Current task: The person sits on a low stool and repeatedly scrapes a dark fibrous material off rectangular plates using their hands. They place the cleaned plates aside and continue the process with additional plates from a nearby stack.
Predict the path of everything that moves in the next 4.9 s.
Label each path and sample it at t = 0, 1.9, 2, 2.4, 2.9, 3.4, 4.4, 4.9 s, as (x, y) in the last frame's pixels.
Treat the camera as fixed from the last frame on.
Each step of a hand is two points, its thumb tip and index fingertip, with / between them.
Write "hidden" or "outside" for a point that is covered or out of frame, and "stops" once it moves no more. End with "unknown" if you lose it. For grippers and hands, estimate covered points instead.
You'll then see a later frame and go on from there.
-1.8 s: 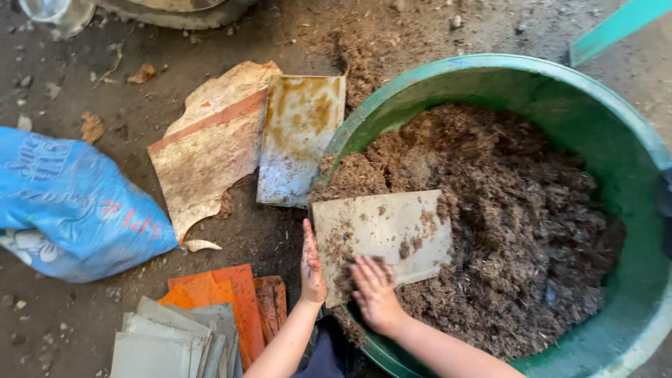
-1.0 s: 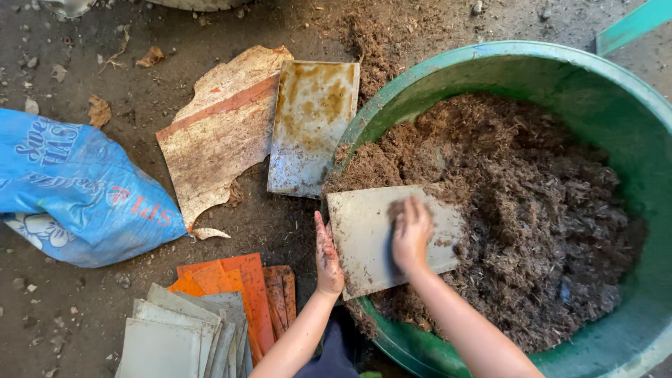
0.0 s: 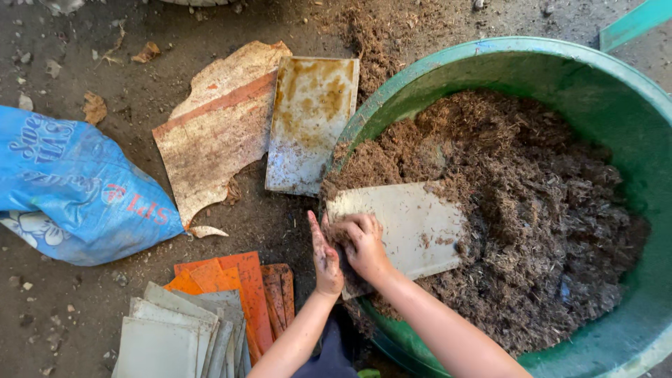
plain grey rectangular plate: (397, 235) (388, 237) (381, 238) (389, 234) (386, 240) (369, 236) (390, 228) (386, 231)
handful of dark fibrous material: (344, 231) (390, 219) (449, 208) (359, 262) (398, 185) (518, 207) (402, 206) (477, 218)
left hand: (329, 250)/(310, 214) (332, 259)/(315, 221) (329, 257)/(313, 220) (321, 262)/(306, 215) (327, 263)/(303, 217) (311, 231)/(299, 213) (343, 235)/(324, 233) (339, 237)/(321, 229)
right hand: (345, 239)/(337, 222) (385, 223)/(382, 210) (437, 210)/(442, 206) (343, 291)/(341, 263) (387, 203)/(389, 180) (480, 220)/(472, 196) (384, 234)/(397, 195) (460, 226)/(470, 209)

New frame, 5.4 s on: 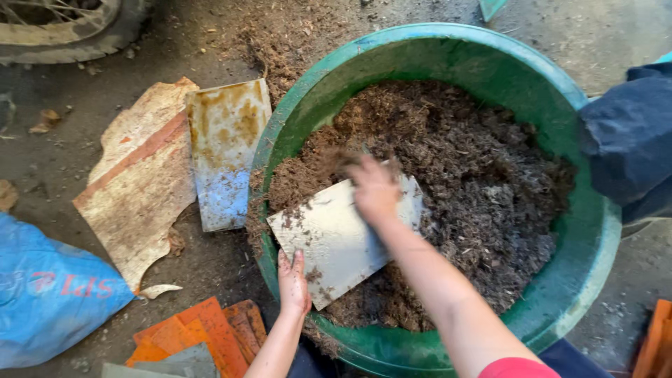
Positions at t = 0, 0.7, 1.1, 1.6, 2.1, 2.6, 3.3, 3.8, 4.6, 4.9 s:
plain grey rectangular plate: (342, 233) (310, 130) (287, 145) (234, 200) (243, 219) outside outside stops
left hand: (299, 252)/(283, 250) (278, 109)/(270, 83) (246, 101)/(239, 82) (117, 196)/(115, 172) (134, 231)/(123, 200) outside (95, 365)/(53, 377) (210, 192)/(196, 190) (212, 207)/(215, 222) (198, 202)/(207, 222)
right hand: (369, 181)/(347, 170) (431, 174)/(422, 142) (431, 190)/(419, 152) (444, 172)/(435, 134) (446, 167)/(446, 131) (436, 143)/(445, 115) (433, 228)/(410, 211) (369, 282)/(366, 237) (371, 292)/(373, 247) (373, 292)/(373, 248)

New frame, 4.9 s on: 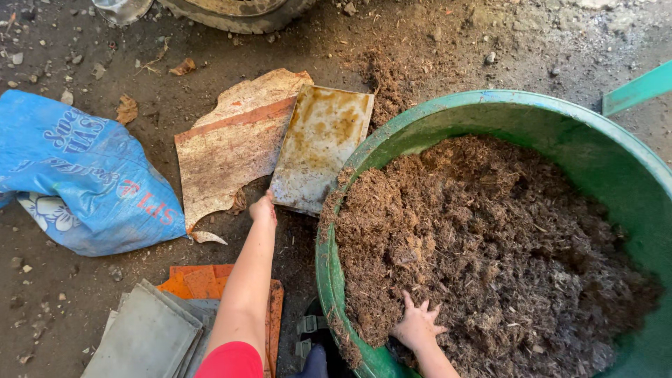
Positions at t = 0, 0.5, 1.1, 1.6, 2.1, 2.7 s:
brown-stained rectangular plate: (321, 149) (307, 137) (417, 211) (430, 249) (425, 255) (416, 249)
left hand: (270, 180)/(270, 200) (229, 164)/(231, 168) (262, 161)/(258, 160) (314, 217)/(301, 193) (326, 207)/(318, 191) (343, 217)/(327, 210)
right hand: (390, 333)/(405, 290) (394, 330)/(403, 289) (384, 321)/(394, 283) (383, 324)/(391, 288) (384, 322)/(386, 291) (405, 302)/(415, 273)

